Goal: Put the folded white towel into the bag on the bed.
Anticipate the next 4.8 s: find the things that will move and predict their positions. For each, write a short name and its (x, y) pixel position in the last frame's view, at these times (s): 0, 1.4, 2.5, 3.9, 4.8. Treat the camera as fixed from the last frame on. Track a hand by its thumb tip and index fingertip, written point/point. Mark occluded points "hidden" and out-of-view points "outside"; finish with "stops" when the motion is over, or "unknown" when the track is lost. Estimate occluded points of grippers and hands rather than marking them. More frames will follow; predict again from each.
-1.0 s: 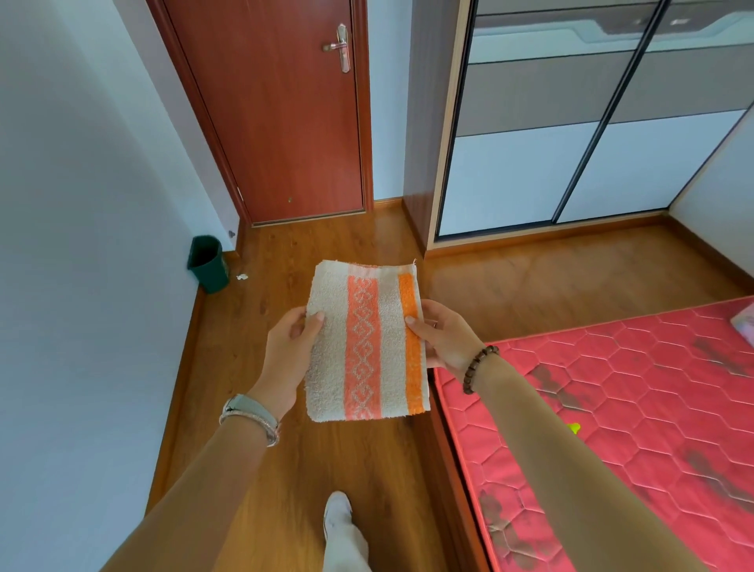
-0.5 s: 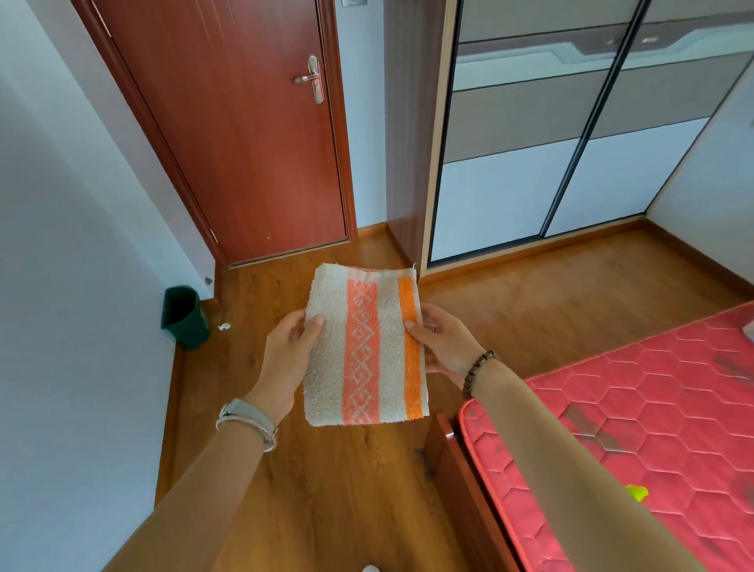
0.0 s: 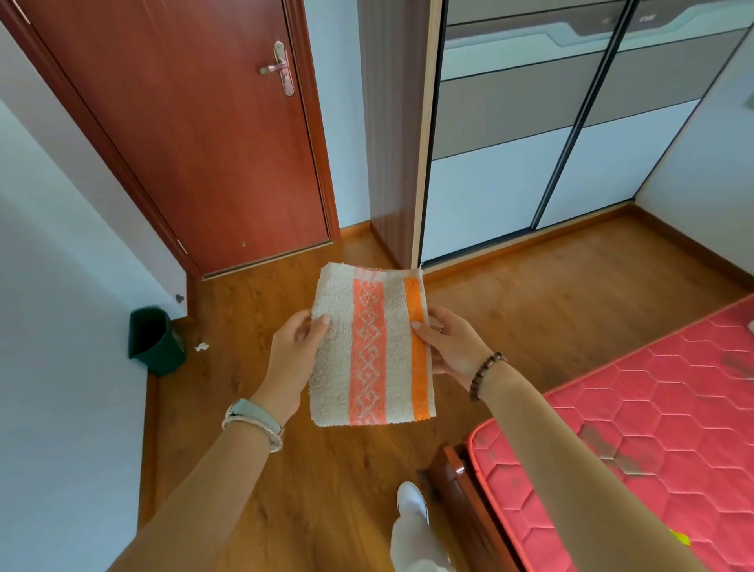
folded white towel with orange stripes: (372, 344) (439, 176) (595, 169) (722, 150) outside
left hand: (329, 314)/(332, 310) (426, 152)/(426, 149) (595, 136)/(596, 144) (735, 124)/(737, 132) outside
right hand: (411, 321)/(407, 310) (468, 175)/(470, 171) (628, 174)/(631, 175) outside outside

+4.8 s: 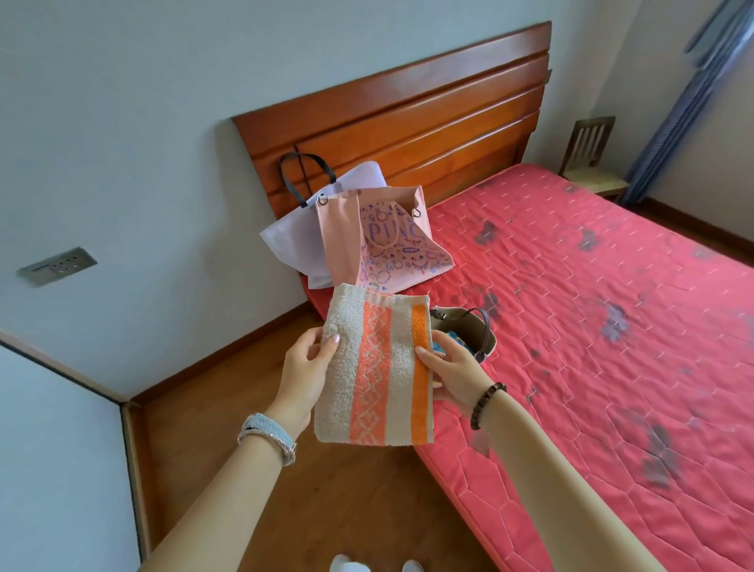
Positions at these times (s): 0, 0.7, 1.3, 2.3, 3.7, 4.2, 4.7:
folded white towel with orange stripes: (375, 368) (391, 301) (410, 343) (421, 354) hidden hidden (441, 344)
left hand: (335, 332)/(340, 329) (376, 261)/(381, 260) (404, 307)/(408, 310) (410, 344)/(422, 338) unknown
right hand: (417, 348)/(411, 336) (426, 300)/(427, 292) (440, 348)/(442, 345) (427, 367)/(442, 354) unknown

